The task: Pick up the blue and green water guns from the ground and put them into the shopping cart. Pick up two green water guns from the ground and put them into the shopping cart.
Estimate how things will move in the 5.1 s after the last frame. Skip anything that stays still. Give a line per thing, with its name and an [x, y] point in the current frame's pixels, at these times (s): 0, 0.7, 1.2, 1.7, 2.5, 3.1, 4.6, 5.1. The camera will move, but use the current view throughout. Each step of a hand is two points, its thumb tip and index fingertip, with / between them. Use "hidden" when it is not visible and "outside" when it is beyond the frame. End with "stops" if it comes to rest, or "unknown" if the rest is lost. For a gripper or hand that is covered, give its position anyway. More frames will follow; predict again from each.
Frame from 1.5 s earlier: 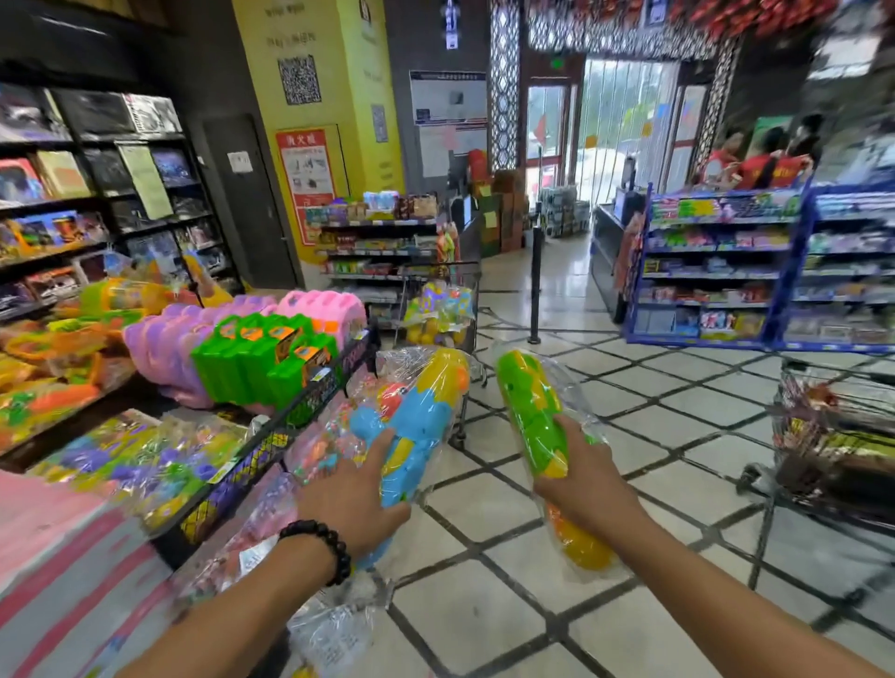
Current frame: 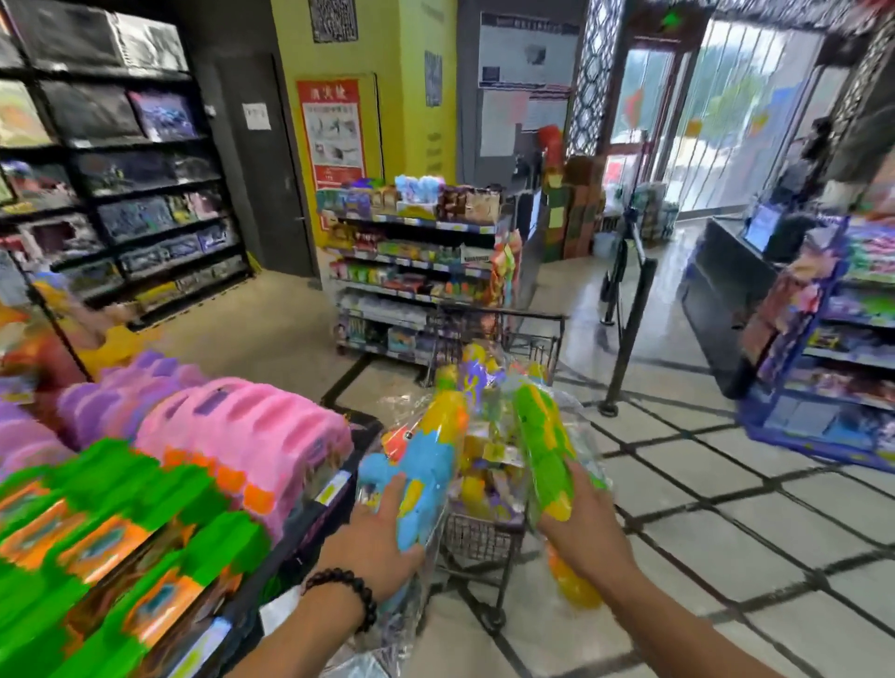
blue and yellow water gun: [424, 482] [452, 337] [458, 329] [456, 343] [451, 337] [484, 309] hidden hidden
green and yellow water gun: [552, 482] [533, 344] [515, 341] [503, 358] [495, 347] [525, 318] hidden hidden
left hand: [426, 544]/[402, 472] [454, 372]/[437, 345] [460, 357]/[444, 337] [461, 371]/[446, 352] [449, 366]/[444, 360] [443, 363]/[426, 351] unknown
right hand: [536, 520]/[567, 458] [523, 361]/[544, 336] [511, 357]/[525, 335] [496, 373]/[510, 348] [492, 355]/[498, 348] [470, 346]/[456, 335] unknown

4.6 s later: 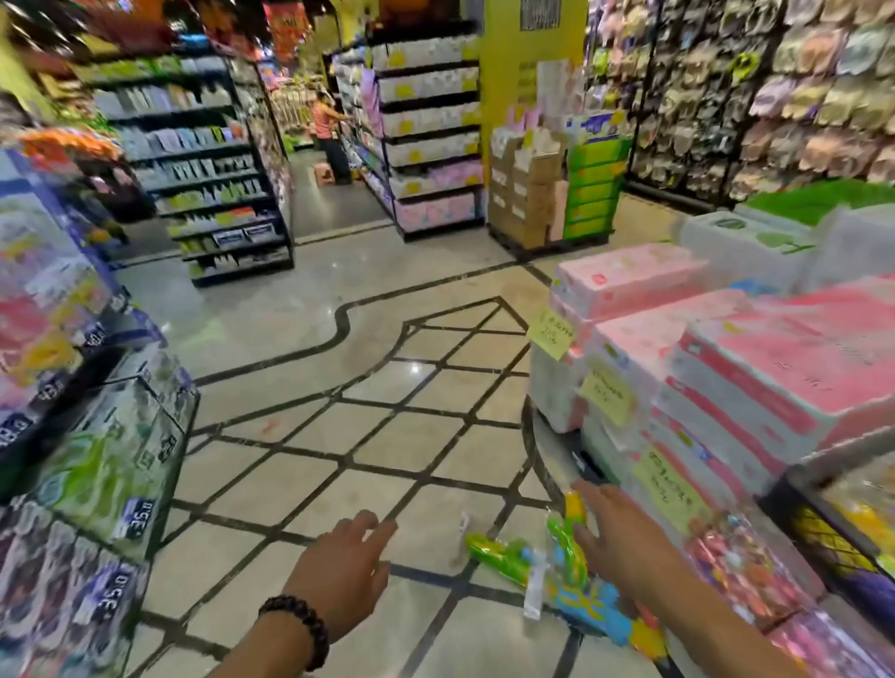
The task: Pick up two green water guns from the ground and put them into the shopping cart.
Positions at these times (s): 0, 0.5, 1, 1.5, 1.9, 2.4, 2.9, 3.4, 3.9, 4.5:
green and yellow water gun with blue bird: [506, 562] [506, 562] [506, 562] [506, 562] [506, 562] [505, 559] [499, 544] [487, 473] [502, 377] [573, 287]
green and yellow water gun with blue bird: [572, 548] [572, 548] [572, 548] [572, 548] [572, 548] [577, 537] [573, 523] [555, 458] [567, 359] [691, 282]
left hand: [391, 555]/[398, 522] [457, 418]/[462, 400] [484, 400]/[500, 383] [485, 485]/[499, 472] [488, 539]/[501, 525] [497, 567]/[515, 540] [490, 553]/[509, 526] [479, 484]/[499, 453] [492, 391]/[519, 356] [561, 300]/[612, 264]
right hand: [576, 515]/[575, 476] [571, 401]/[573, 385] [579, 398]/[586, 383] [554, 475]/[560, 465] [559, 534]/[565, 522] [561, 549]/[571, 522] [558, 537]/[569, 508] [546, 467]/[553, 436] [563, 366]/[564, 328] [660, 294]/[687, 232]

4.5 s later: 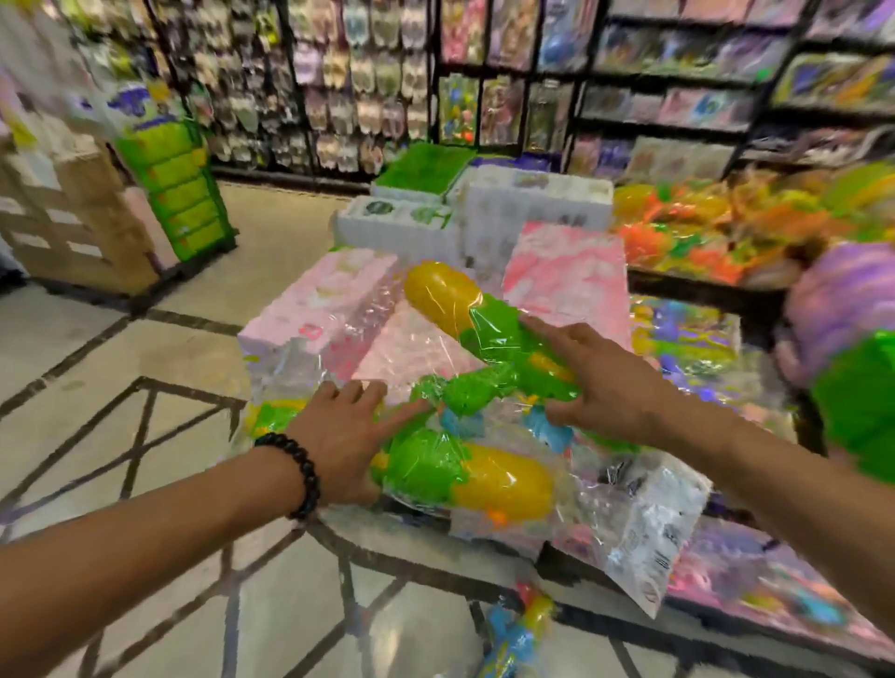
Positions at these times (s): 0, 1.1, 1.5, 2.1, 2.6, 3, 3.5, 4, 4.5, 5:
green and yellow water gun with blue bird: [406, 461] outside outside outside outside outside outside outside outside outside
green and yellow water gun with blue bird: [520, 352] hidden hidden hidden hidden hidden hidden outside outside outside
left hand: [392, 488]/[439, 391] outside outside outside outside outside outside outside outside outside

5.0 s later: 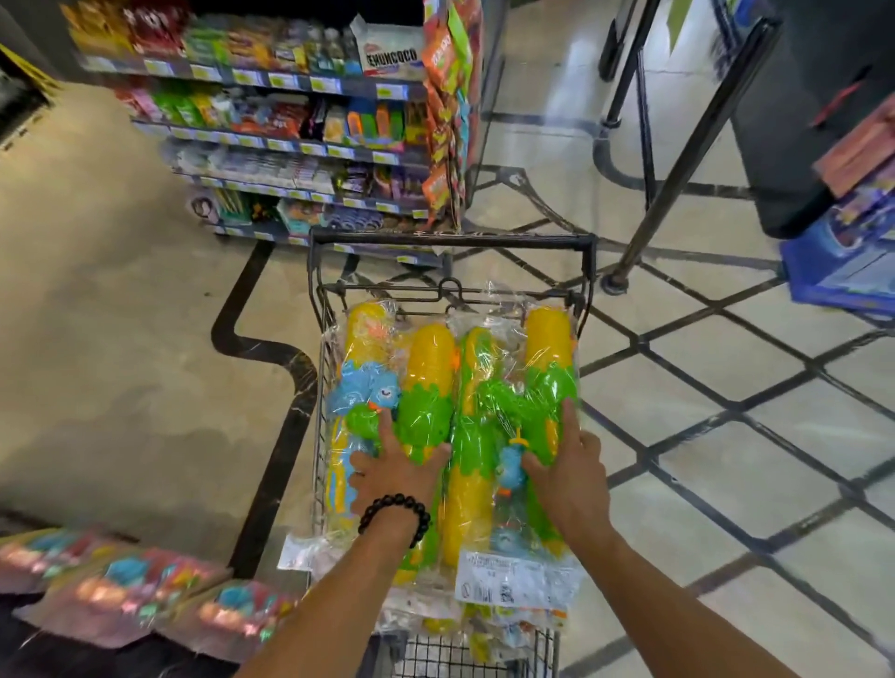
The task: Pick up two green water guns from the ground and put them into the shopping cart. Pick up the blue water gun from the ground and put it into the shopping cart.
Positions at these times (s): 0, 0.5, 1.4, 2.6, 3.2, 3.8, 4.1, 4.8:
green and yellow water gun with blue bird: [421, 433] [415, 420] [401, 426] [431, 567] hidden hidden hidden hidden
green and yellow water gun with blue bird: [551, 417] [537, 400] [525, 397] [608, 535] hidden hidden hidden hidden
left hand: [447, 443]/[378, 409] [443, 437]/[375, 401] [420, 450]/[370, 408] outside unknown
right hand: [522, 452]/[572, 396] [512, 434]/[556, 383] [502, 438]/[538, 376] outside/[378, 634] unknown

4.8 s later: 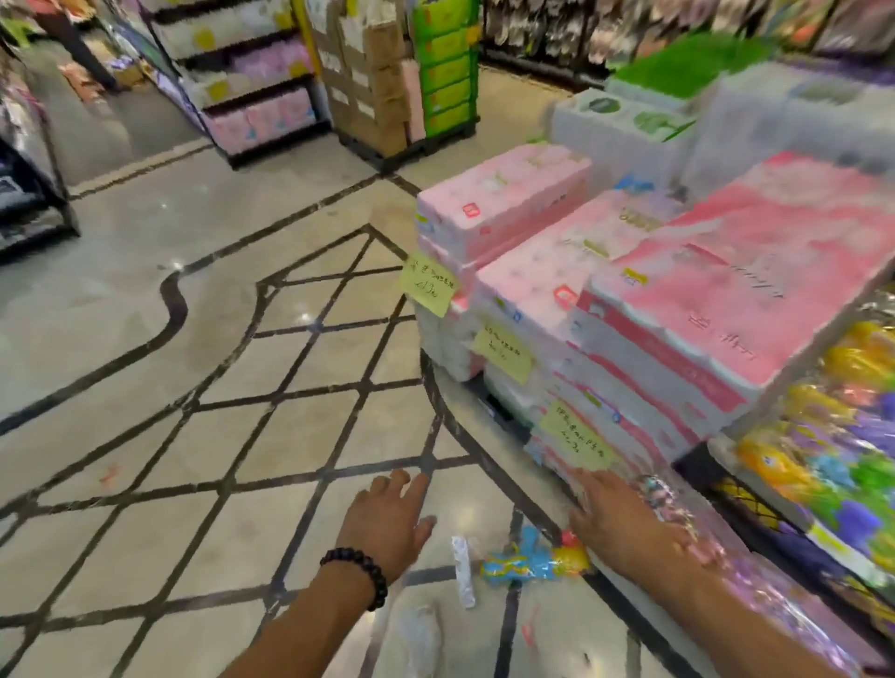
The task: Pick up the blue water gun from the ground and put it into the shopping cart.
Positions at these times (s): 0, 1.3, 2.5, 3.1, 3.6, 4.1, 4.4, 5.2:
blue and yellow water gun with red bird: [536, 563] [536, 563] [536, 563] [538, 562] [533, 570] [548, 586] [570, 589] outside
left hand: [426, 549]/[415, 509] [508, 568]/[526, 539] [502, 585]/[513, 553] [496, 587]/[512, 550] [496, 586]/[510, 553] [502, 589]/[522, 556] [518, 579]/[549, 545] outside
right hand: [572, 515]/[568, 473] [577, 616]/[603, 603] [554, 591]/[574, 579] [544, 586]/[558, 561] [534, 583]/[544, 555] [545, 607]/[561, 572] [566, 611]/[590, 583] outside

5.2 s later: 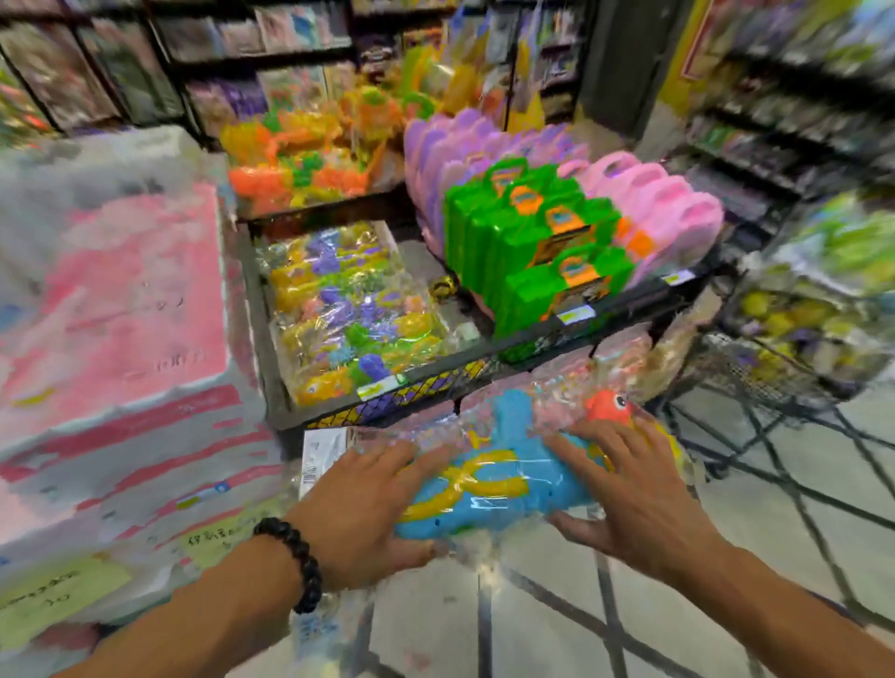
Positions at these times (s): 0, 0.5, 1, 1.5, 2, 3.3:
blue and yellow water gun with red bird: [524, 479] [876, 352] outside outside outside outside
left hand: [451, 539]/[459, 442] [796, 382]/[788, 289] [858, 280]/[882, 221] outside outside outside
right hand: [555, 514]/[559, 441] [877, 408]/[882, 332] outside outside outside outside

